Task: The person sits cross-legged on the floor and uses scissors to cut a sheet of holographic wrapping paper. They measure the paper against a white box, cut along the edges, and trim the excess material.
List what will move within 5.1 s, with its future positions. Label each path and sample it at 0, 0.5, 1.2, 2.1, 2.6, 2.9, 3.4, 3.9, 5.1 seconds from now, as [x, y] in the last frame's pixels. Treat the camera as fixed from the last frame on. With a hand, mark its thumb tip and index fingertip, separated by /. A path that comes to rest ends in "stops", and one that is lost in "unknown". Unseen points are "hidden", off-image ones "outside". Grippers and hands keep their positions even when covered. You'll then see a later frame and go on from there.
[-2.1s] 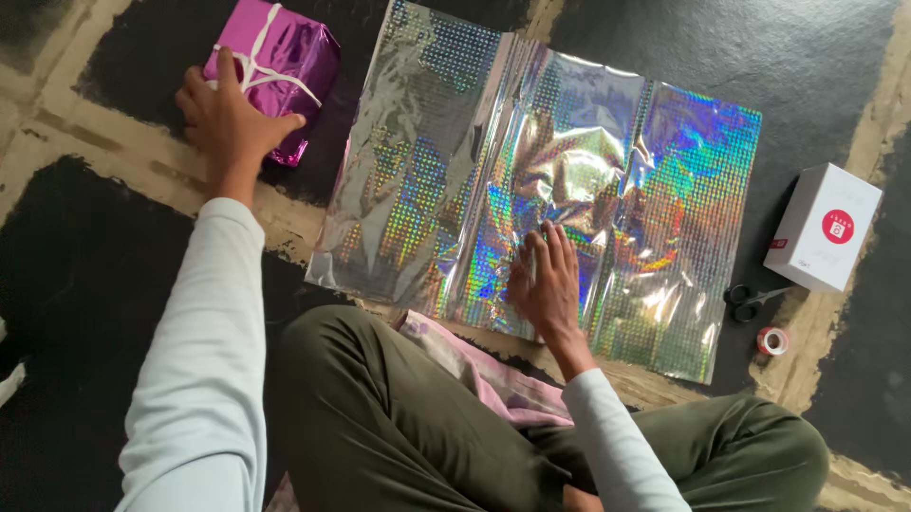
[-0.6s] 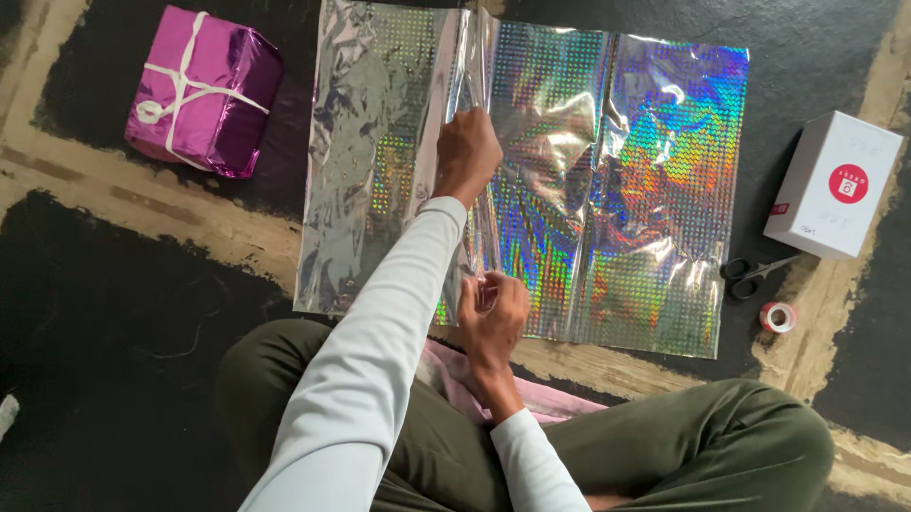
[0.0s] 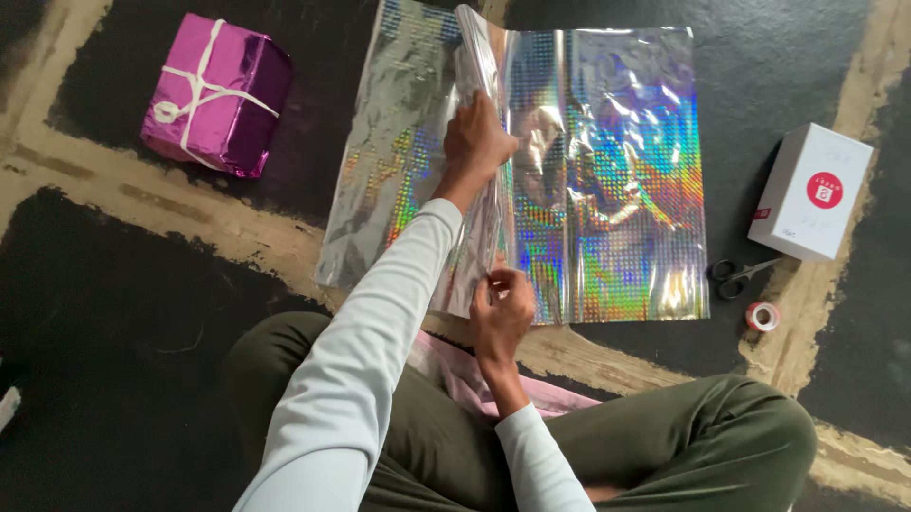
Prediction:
silver and red holographic wrapping paper: [520, 171] [489, 187] [509, 312] [570, 381] [589, 313] [545, 254] [554, 223] [561, 246] [578, 185]
black-handled scissors: [740, 274] [740, 274] [740, 274] [740, 274] [740, 274] [740, 274] [740, 274] [740, 274] [698, 317]
left hand: [504, 134]/[486, 104] [504, 121]/[507, 114] [496, 176]/[514, 173] [467, 214]/[472, 192] [524, 50]/[537, 29] [663, 2]/outside [674, 273]/[671, 250] [563, 409]/[542, 386] [584, 351]/[577, 332]
right hand: [486, 278]/[494, 274] [509, 292]/[516, 285] [670, 321]/[679, 303] [778, 324]/[786, 308] [785, 326]/[795, 305] [698, 370]/[707, 359] [604, 359]/[615, 350] [582, 359]/[594, 351] [699, 351]/[721, 356]

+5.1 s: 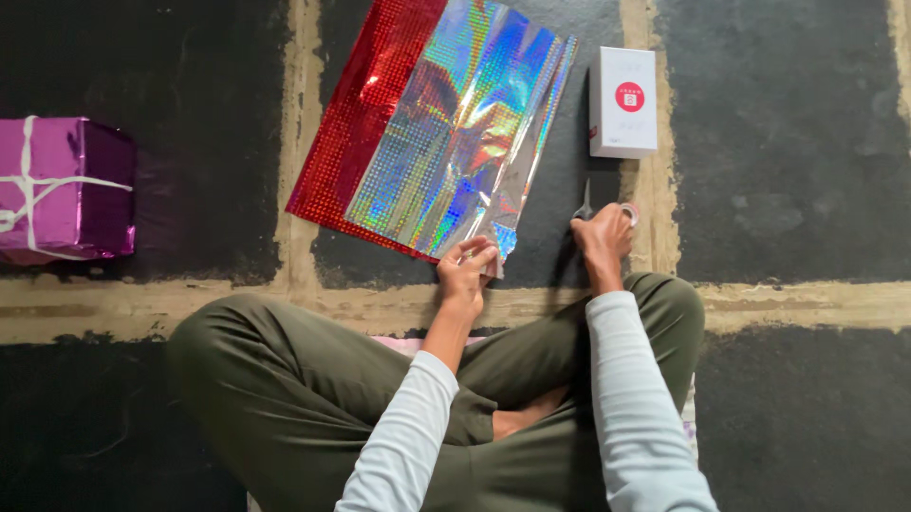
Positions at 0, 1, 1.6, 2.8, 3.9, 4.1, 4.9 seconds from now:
silver and red holographic wrapping paper: [434, 128] [461, 131] [466, 134] [461, 134] [467, 141] [463, 143] [464, 148]
black-handled scissors: [584, 213] [531, 268] [525, 253] [524, 257] [534, 257] [530, 258] [524, 269]
left hand: [494, 253]/[485, 242] [498, 241]/[495, 232] [500, 247]/[497, 238] [503, 248]/[497, 235] [502, 255]/[497, 243] [502, 257]/[498, 243] [516, 238]/[527, 203]
right hand: [580, 225]/[598, 223] [553, 261]/[529, 269] [542, 246]/[521, 254] [531, 250]/[516, 253] [548, 251]/[529, 252] [544, 250]/[531, 252] [536, 258]/[524, 265]

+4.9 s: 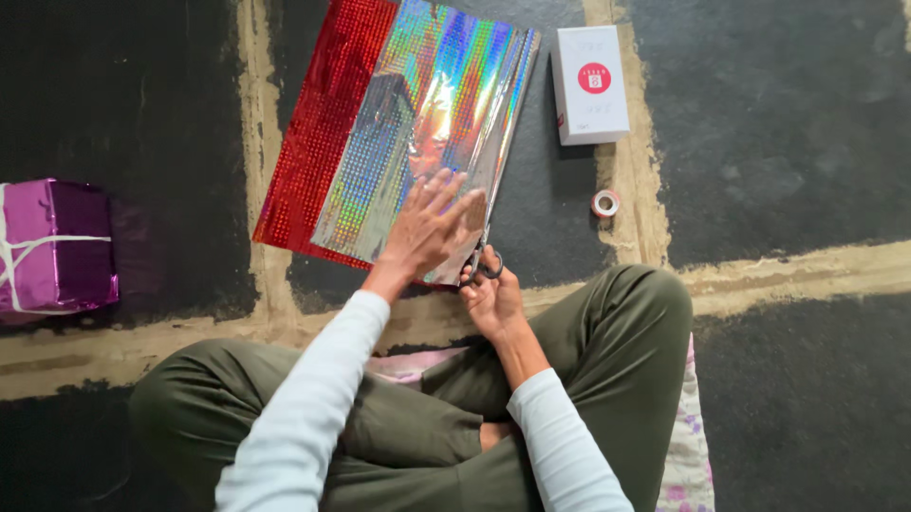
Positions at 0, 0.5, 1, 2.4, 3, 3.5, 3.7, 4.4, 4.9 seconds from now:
silver and red holographic wrapping paper: [399, 139] [404, 149] [401, 155] [412, 169] [407, 171] stops
black-handled scissors: [483, 259] [484, 263] [488, 270] hidden hidden hidden hidden hidden [529, 240]
left hand: [466, 231]/[474, 192] [479, 235]/[493, 194] [485, 241]/[493, 198] [494, 251]/[497, 201] [496, 256]/[499, 204] [499, 261]/[502, 205] [501, 257]/[500, 202] [503, 255]/[498, 199] [501, 255]/[494, 196]
right hand: [492, 248]/[480, 256] [492, 254]/[480, 258] [487, 266]/[485, 272] [505, 219]/[513, 211] [497, 238]/[510, 233] [498, 238]/[509, 233] [499, 238]/[509, 232] [507, 216]/[516, 215] [511, 187]/[520, 189]

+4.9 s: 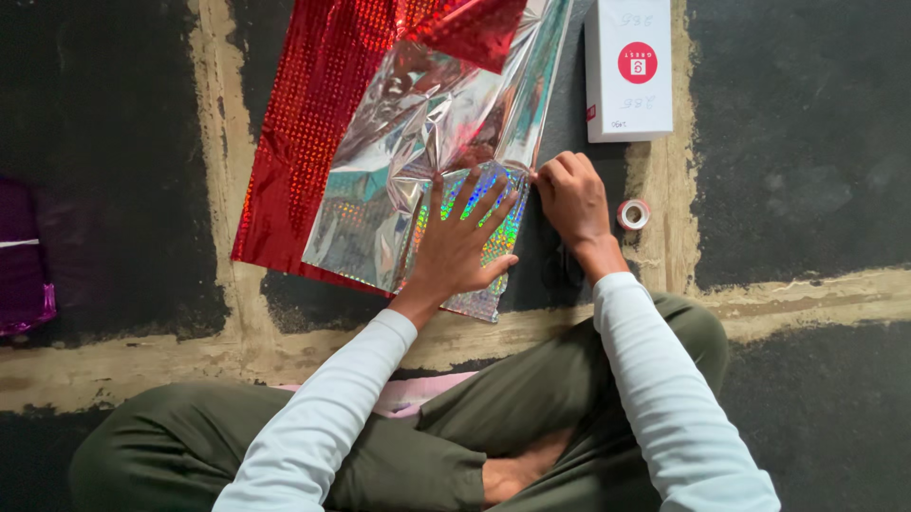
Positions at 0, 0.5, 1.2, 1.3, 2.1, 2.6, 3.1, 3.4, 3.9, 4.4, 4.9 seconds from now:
silver and red holographic wrapping paper: [399, 149] [404, 146] [404, 139] [405, 137] [412, 134] [396, 134] [393, 134] [386, 143] [390, 149] [393, 141] [395, 142]
white box with red round logo: [629, 68] [629, 68] [629, 68] [629, 68] [629, 68] [629, 68] [629, 68] [629, 68] [629, 68] [629, 68] [657, 15]
left hand: [515, 262]/[515, 191] [514, 259]/[514, 189] [511, 255]/[510, 186] [511, 254]/[509, 185] [510, 254]/[506, 188] [500, 100]/[494, 62] [511, 184]/[509, 116] [512, 202]/[512, 135] stops
right hand: [534, 174]/[545, 179] [546, 134]/[555, 139] [562, 85]/[564, 85] [561, 75]/[565, 75] [517, 110]/[528, 83] [509, 107]/[522, 77] [536, 99]/[530, 73] [545, 104]/[545, 94] [533, 119]/[538, 118] [548, 64]/[557, 71] [559, 28]/[568, 36]

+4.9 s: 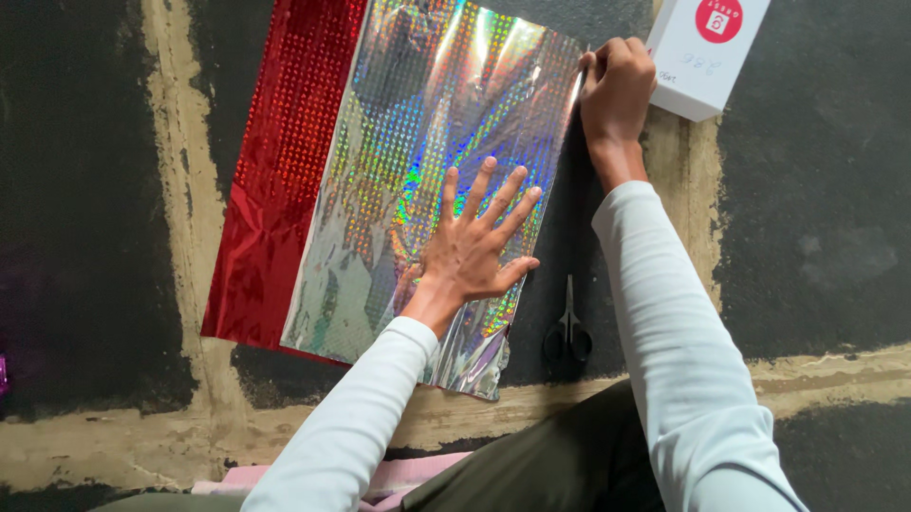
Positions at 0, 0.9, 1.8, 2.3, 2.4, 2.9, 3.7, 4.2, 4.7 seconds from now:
silver and red holographic wrapping paper: [396, 188] [392, 207] [381, 227] [356, 249] [359, 246] [356, 248] [362, 237] [361, 237] [362, 244]
black-handled scissors: [568, 326] [568, 326] [568, 326] [568, 326] [568, 326] [554, 347] [542, 354] [513, 383] [502, 388]
white box with red round logo: [706, 40] [680, 98] [680, 98] [680, 98] [680, 98] hidden hidden hidden hidden
left hand: [537, 264]/[538, 188] [530, 270]/[537, 198] [513, 272]/[526, 216] [518, 286]/[534, 224] [518, 288]/[537, 226] [517, 293]/[528, 225] [513, 255]/[532, 188] stops
right hand: [589, 56]/[600, 66] [555, 213]/[557, 201] [527, 337]/[527, 286] [545, 335]/[534, 292] [544, 334]/[535, 293] [533, 366]/[558, 351] [538, 372]/[551, 353] [521, 388]/[514, 375] [516, 389]/[495, 379]

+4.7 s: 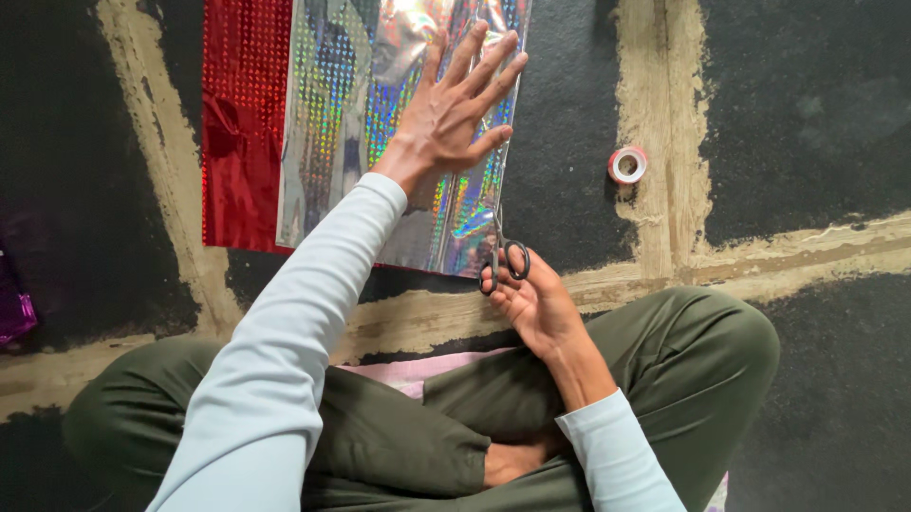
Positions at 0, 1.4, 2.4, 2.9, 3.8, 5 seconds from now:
silver and red holographic wrapping paper: [363, 128] [363, 131] [362, 127] [360, 131] [357, 140] [356, 147]
black-handled scissors: [501, 253] [497, 239] [493, 241] [494, 240] [492, 240] [507, 224]
left hand: [509, 135]/[523, 55] [513, 131]/[522, 55] [501, 197]/[510, 107] [493, 228]/[502, 116] stops
right hand: [516, 254]/[499, 253] [512, 244]/[493, 243] [508, 245]/[491, 243] [510, 246]/[492, 244] [506, 242]/[491, 241] [523, 227]/[506, 230]

